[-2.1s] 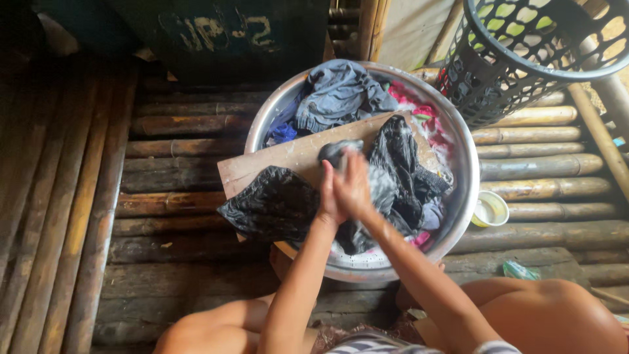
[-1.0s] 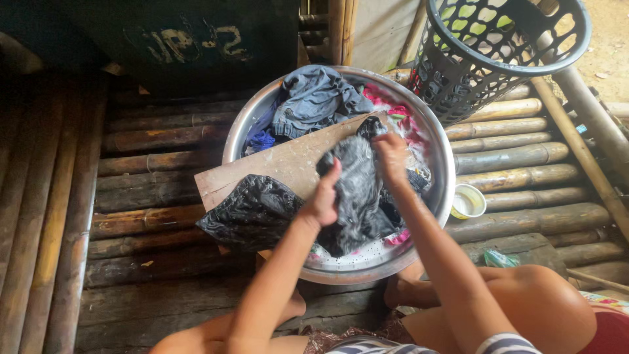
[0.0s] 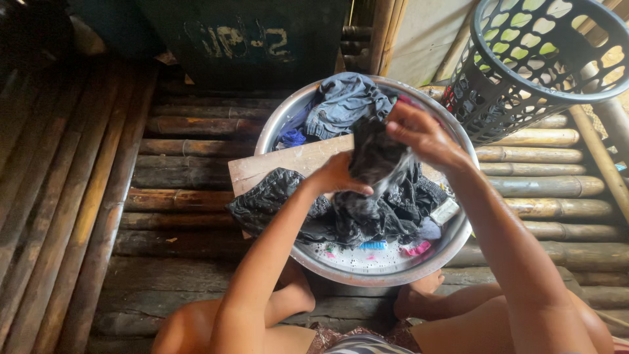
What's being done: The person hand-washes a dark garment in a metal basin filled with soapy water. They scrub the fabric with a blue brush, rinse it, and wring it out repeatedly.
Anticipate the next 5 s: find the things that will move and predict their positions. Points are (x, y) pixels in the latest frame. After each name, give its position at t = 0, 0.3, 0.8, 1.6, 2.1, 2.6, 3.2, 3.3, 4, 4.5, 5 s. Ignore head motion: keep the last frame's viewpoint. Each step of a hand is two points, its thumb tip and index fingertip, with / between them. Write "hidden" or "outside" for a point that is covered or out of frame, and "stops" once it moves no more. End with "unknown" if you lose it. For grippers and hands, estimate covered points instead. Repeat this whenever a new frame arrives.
dark wet garment: (364, 187) (399, 175) (421, 121) (342, 147) (329, 147) (333, 125) (303, 134) (316, 128) (329, 169) (328, 173) (328, 166)
blue scrub brush: (372, 246) (372, 246) (372, 246) (372, 246) (372, 246) (372, 246) (372, 246) (372, 246) (372, 246) (387, 221) (356, 167)
left hand: (368, 194)/(370, 155) (359, 222)/(353, 217) (329, 88)/(326, 92) (309, 131)/(303, 122) (310, 146)/(314, 134) (271, 104)/(274, 96) (252, 119)/(247, 108) (255, 118)/(252, 106) (314, 222)/(328, 203) (313, 225)/(327, 208) (314, 223)/(327, 208)
right hand: (387, 126)/(391, 129) (474, 60)/(477, 67) (602, 30)/(598, 28) (424, 154)/(431, 151) (428, 178)/(426, 183) (437, 143)/(446, 142) (430, 80)/(438, 71) (425, 79)/(432, 70) (388, 252)/(384, 234) (404, 241)/(397, 223) (357, 201)/(354, 175)

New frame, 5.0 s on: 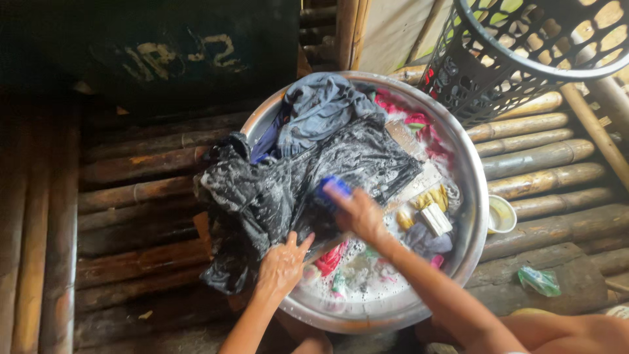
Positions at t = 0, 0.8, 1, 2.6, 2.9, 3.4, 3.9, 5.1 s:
dark wet garment: (300, 187) (301, 196) (299, 197) (298, 196) (299, 200) (300, 203) (300, 204) (285, 177)
blue scrub brush: (336, 193) (421, 156) (345, 187) (305, 209) (400, 133) (398, 131) (398, 136) (408, 121)
left hand: (298, 258)/(308, 236) (300, 263)/(301, 246) (305, 264)/(302, 246) (299, 247)/(293, 230) (296, 252)/(288, 229) (301, 256)/(293, 232) (303, 256)/(293, 234) (305, 191)/(291, 167)
right hand: (340, 219)/(332, 193) (401, 180)/(398, 163) (352, 210)/(345, 195) (332, 206)/(328, 188) (385, 157)/(383, 138) (379, 148)/(380, 136) (377, 158)/(377, 147) (389, 127)/(403, 90)

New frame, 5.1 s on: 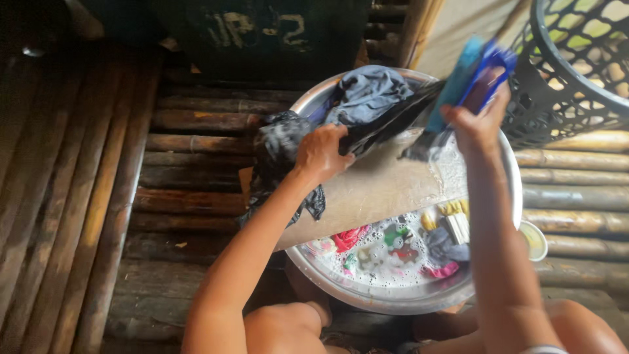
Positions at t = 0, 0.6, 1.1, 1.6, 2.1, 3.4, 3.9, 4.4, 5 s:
dark wet garment: (339, 138) (366, 129) (350, 101) (387, 107) (390, 105) (377, 104) (374, 67) (368, 154) (363, 158)
blue scrub brush: (472, 84) (524, 28) (544, 51) (537, 53) (528, 54) (508, 79) (561, 48) (465, 182) (369, 251)
left hand: (353, 155)/(347, 130) (324, 191)/(313, 167) (269, 20)/(263, 27) (337, 97)/(324, 83) (313, 94)/(306, 94) (254, 84)/(256, 89) (187, 27)/(192, 37) (300, 213)/(286, 218) (296, 217)/(293, 214)
right hand: (448, 108)/(470, 76) (498, 47)/(528, 18) (528, 58)/(550, 43) (518, 58)/(553, 40) (508, 56)/(537, 47) (496, 80)/(508, 73) (538, 64)/(559, 42) (474, 200)/(464, 180) (378, 257)/(360, 243)

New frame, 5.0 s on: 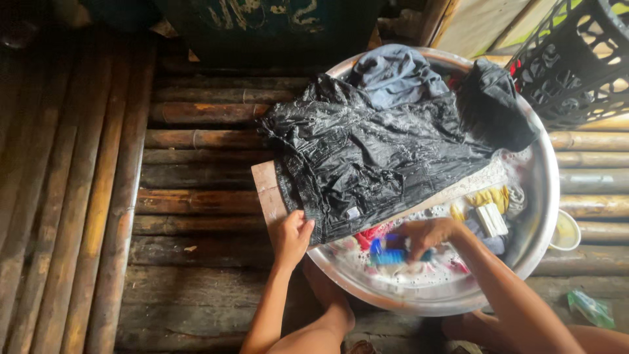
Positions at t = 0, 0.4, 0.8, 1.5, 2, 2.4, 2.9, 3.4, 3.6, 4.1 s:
dark wet garment: (383, 152) (378, 149) (388, 148) (376, 152) (373, 156) (380, 153) (389, 162) (399, 169) (388, 171) (386, 168)
blue scrub brush: (393, 251) (419, 164) (352, 190) (493, 145) (472, 131) (490, 140) (326, 194) (332, 191) (396, 142) (373, 146)
left hand: (313, 218)/(310, 216) (308, 223)/(302, 222) (312, 224)/(303, 232) (312, 226)/(302, 232) (312, 226)/(304, 231) (327, 228)/(323, 222) (316, 221)/(302, 210) (312, 226)/(304, 235) (307, 233)/(303, 238) (310, 236)/(302, 242)
right hand: (403, 258)/(381, 242) (408, 184)/(399, 176) (372, 201)/(369, 189) (463, 148)/(471, 137) (453, 144)/(462, 130) (482, 143)/(491, 143) (335, 209)/(326, 194) (376, 192)/(367, 181) (397, 164)/(402, 158) (385, 167)/(384, 152)

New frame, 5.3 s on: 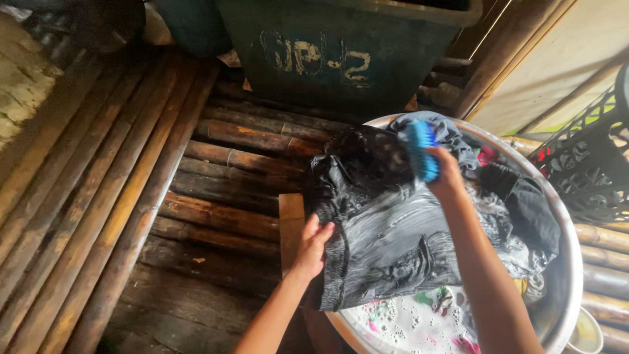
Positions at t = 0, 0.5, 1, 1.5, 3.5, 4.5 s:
dark wet garment: (403, 226) (408, 240) (413, 246) (425, 235) (432, 243) (431, 242)
blue scrub brush: (423, 150) (484, 218) (433, 172) outside (395, 236) (404, 192)
wooden washing board: (292, 226) (325, 204) (324, 207) (305, 212) stops
left hand: (329, 227)/(331, 219) (303, 257)/(322, 251) (307, 253)/(318, 244) (288, 245)/(292, 253) (322, 253)/(315, 254) (319, 252)/(314, 259)
right hand: (431, 155)/(423, 152) (497, 223)/(481, 211) (426, 183)/(432, 168) outside (399, 255)/(393, 246) (389, 220)/(388, 202)

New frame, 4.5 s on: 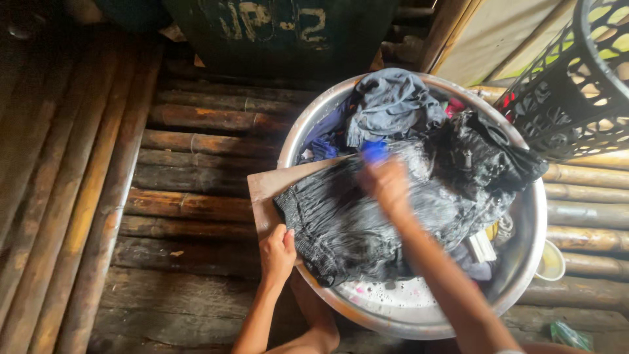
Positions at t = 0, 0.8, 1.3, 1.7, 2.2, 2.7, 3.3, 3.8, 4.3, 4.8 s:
dark wet garment: (403, 202) (396, 197) (396, 198) (401, 197) (399, 197) (416, 201) (401, 219) (425, 211) (453, 220) (414, 208)
blue scrub brush: (374, 154) (409, 181) (385, 197) (475, 174) (457, 187) (460, 187) (453, 159) outside outside (342, 200)
left hand: (293, 227)/(288, 235) (286, 223)/(282, 231) (286, 226)/(280, 236) (327, 194)/(320, 191) (378, 155)/(377, 151) (387, 173)/(384, 170) (289, 251)/(268, 248) (281, 243)/(282, 227) (315, 275)/(324, 269) (311, 212)/(302, 202)
right hand: (361, 184)/(358, 166) (399, 207)/(400, 195) (388, 229)/(379, 210) (476, 179)/(484, 173) (453, 184)/(452, 185) (455, 185)/(456, 179) (443, 160)/(444, 159) outside outside (361, 212)/(350, 198)

